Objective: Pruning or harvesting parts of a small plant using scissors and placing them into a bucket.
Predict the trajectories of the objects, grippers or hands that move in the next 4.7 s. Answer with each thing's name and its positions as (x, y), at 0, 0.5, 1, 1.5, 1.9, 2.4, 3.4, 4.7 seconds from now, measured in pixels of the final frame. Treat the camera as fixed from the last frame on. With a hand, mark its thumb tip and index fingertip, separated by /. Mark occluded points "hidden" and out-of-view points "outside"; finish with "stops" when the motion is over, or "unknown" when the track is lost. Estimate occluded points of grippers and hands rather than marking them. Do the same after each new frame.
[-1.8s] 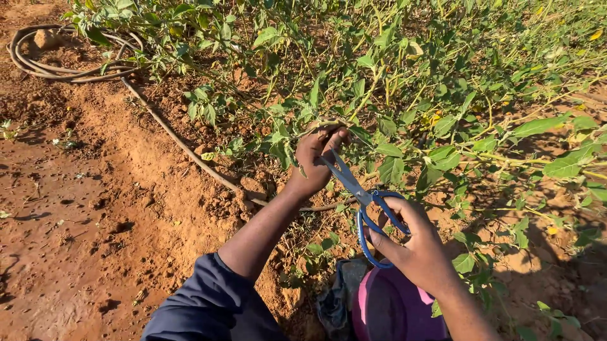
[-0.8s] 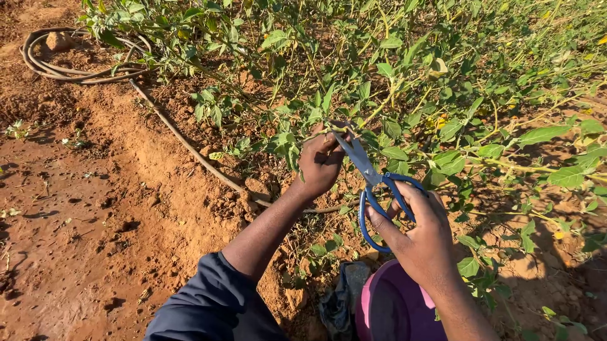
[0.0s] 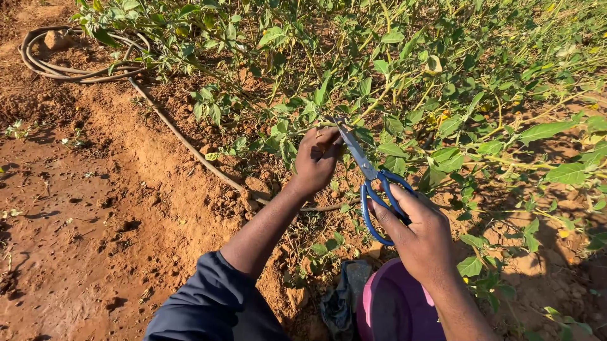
blue-handled scissors: (373, 176) (374, 180) (417, 194) (429, 213) (447, 227) (444, 231) (469, 230) (585, 211)
long branch with large leaves: (349, 125) (346, 128) (333, 135) (338, 149) (343, 150) (346, 127) (407, 150) (481, 137)
left hand: (340, 139)/(344, 132) (338, 140)/(339, 138) (327, 143)/(332, 140) (320, 159)/(332, 149) (328, 156)/(341, 144) (337, 140)/(346, 135) (384, 169)/(398, 149) (451, 157)/(459, 147)
right hand: (377, 206)/(382, 182) (385, 216)/(380, 197) (415, 227)/(404, 198) (418, 247)/(417, 211) (435, 261)/(441, 223) (432, 272)/(440, 230) (481, 264)/(505, 236) (606, 250)/outside

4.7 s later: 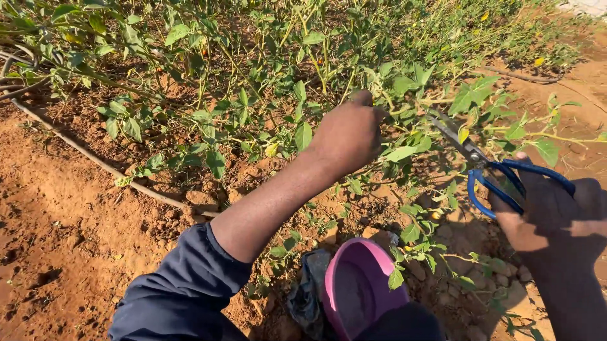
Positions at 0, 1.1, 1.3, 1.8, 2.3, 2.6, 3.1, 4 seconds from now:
blue-handled scissors: (481, 161) (491, 247) (493, 258) (497, 253) (491, 247) (493, 244) (487, 232) (490, 231)
long branch with large leaves: (394, 112) (456, 144) (458, 141) (462, 146) (462, 145) (465, 147) (464, 146) (397, 87)
left hand: (372, 134)/(378, 124) (419, 184)/(416, 177) (422, 182)/(418, 176) (429, 186)/(425, 180) (427, 186)/(424, 181) (429, 186)/(426, 181) (425, 191)/(425, 183) (378, 99)/(386, 88)
right hand: (500, 190)/(524, 171) (492, 274)/(518, 261) (491, 284)/(519, 279) (502, 278)/(528, 272) (493, 277)/(519, 265) (492, 272)/(521, 259) (479, 259)/(508, 245) (471, 251)/(478, 227)

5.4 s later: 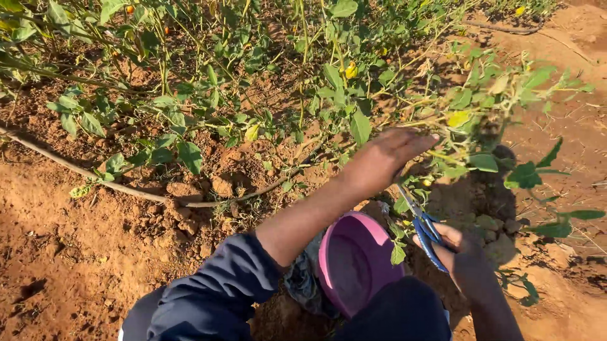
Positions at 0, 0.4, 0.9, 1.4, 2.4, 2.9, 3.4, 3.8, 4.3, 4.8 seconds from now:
blue-handled scissors: (418, 216) (417, 199) (467, 237) (411, 185) (342, 146) (317, 145) (317, 158) (319, 170) (307, 178) (311, 163)
long branch with large leaves: (446, 137) (459, 124) (462, 135) (376, 48) (252, 91) (250, 99) (251, 104) (245, 105) stops
left hand: (411, 160)/(435, 135) (436, 131)/(436, 109) (432, 153)/(439, 121) (365, 60)/(365, 34) (235, 94)/(238, 103) (245, 97)/(230, 126) (246, 100)/(239, 129) (238, 100)/(226, 129) (236, 104)/(229, 135) (242, 108)/(232, 150)
right hand: (427, 242)/(421, 226) (425, 226)/(419, 212) (470, 263)/(470, 244) (418, 215)/(417, 194) (360, 172)/(351, 156) (337, 175)/(328, 149) (328, 193)/(331, 157) (315, 216)/(330, 166) (316, 205)/(326, 185) (319, 188)/(328, 162)

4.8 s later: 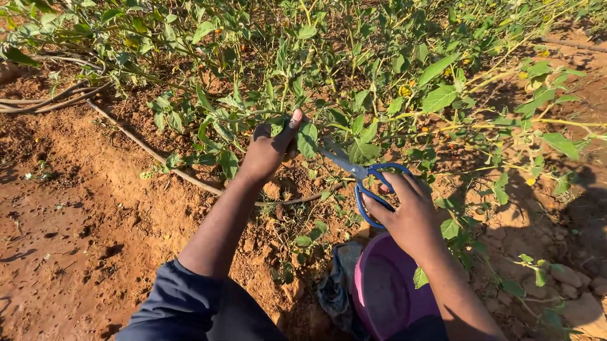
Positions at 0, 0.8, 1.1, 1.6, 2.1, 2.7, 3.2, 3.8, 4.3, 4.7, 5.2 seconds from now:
blue-handled scissors: (360, 172) (361, 162) (361, 159) (357, 154) (355, 157) (357, 176) (422, 200) (484, 234) (440, 242) (365, 184) (351, 172)
long branch with large leaves: (303, 117) (303, 117) (303, 116) (301, 116) (301, 115) (303, 112) (371, 85) (435, 75) (505, 144) stops
thin branch with small leaves: hidden hidden hidden hidden hidden hidden hidden (273, 133) (273, 133) (275, 118) (271, 114)
left hand: (301, 115)/(288, 152) (300, 116)/(294, 143) (299, 115)/(298, 139) (288, 134)/(290, 129) (288, 134)/(289, 128) (298, 116)/(294, 123) (366, 97)/(357, 82) (405, 88)/(414, 71) (343, 163)/(339, 146) (273, 140)/(268, 128) (281, 128)/(283, 115)
right hand: (366, 198)/(378, 173) (368, 184)/(383, 160) (369, 181)/(380, 159) (369, 177)/(383, 156) (366, 180)/(375, 163) (369, 200)/(370, 196) (416, 227)/(411, 231) (456, 259)/(461, 254) (425, 261)/(430, 243) (372, 214)/(383, 190) (361, 198)/(369, 168)

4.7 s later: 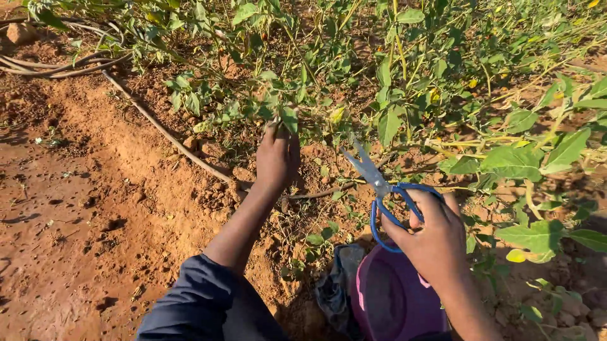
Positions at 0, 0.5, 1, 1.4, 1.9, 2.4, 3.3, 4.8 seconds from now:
blue-handled scissors: (382, 189) (369, 175) (379, 169) (371, 174) (371, 182) (371, 166) (367, 156) (382, 175)
left hand: (291, 133)/(288, 121) (300, 123)/(303, 110) (308, 133)/(314, 121) (307, 134)/(315, 123) (306, 131)/(310, 120) (299, 131)/(302, 121) (305, 138)/(309, 127) (303, 141)/(310, 131)
right hand: (386, 219)/(401, 196) (376, 201)/(389, 172) (395, 192)/(405, 167) (383, 193)/(393, 170) (376, 207)/(384, 184) (370, 193)/(383, 172) (368, 179)/(380, 160) (383, 201)/(380, 189)

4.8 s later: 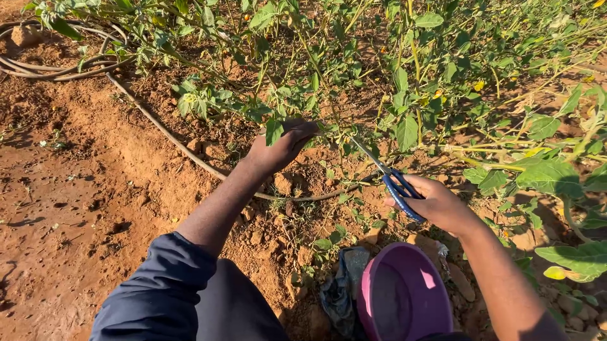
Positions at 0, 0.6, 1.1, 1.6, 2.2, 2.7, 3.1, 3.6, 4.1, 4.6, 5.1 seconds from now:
blue-handled scissors: (388, 174) (388, 175) (390, 182) (386, 187) (387, 177) (401, 163) (394, 157) (389, 159) (383, 158) (380, 157) (381, 208)
thin branch with small leaves: (305, 121) (309, 124) (310, 124) (310, 123) (315, 117) (330, 111) (330, 115) (328, 115) (329, 118) (328, 118) (312, 112)
left hand: (307, 139)/(315, 129) (311, 139)/(320, 130) (313, 139)/(321, 129) (312, 139)/(323, 127) (316, 131)/(328, 121) (336, 123)/(340, 117) (337, 128)/(340, 123) (333, 133)/(342, 123) (334, 134)/(341, 125) (332, 132)/(340, 121) (325, 125)/(322, 107)
right hand: (389, 201)/(386, 188) (399, 194)/(389, 191) (399, 196)/(387, 196) (400, 211)/(396, 202) (395, 200)/(423, 173) (408, 183)/(440, 166) (397, 177)/(430, 161) (391, 180)/(417, 160) (386, 179)/(409, 165) (384, 180)/(400, 182) (379, 233)/(379, 229)

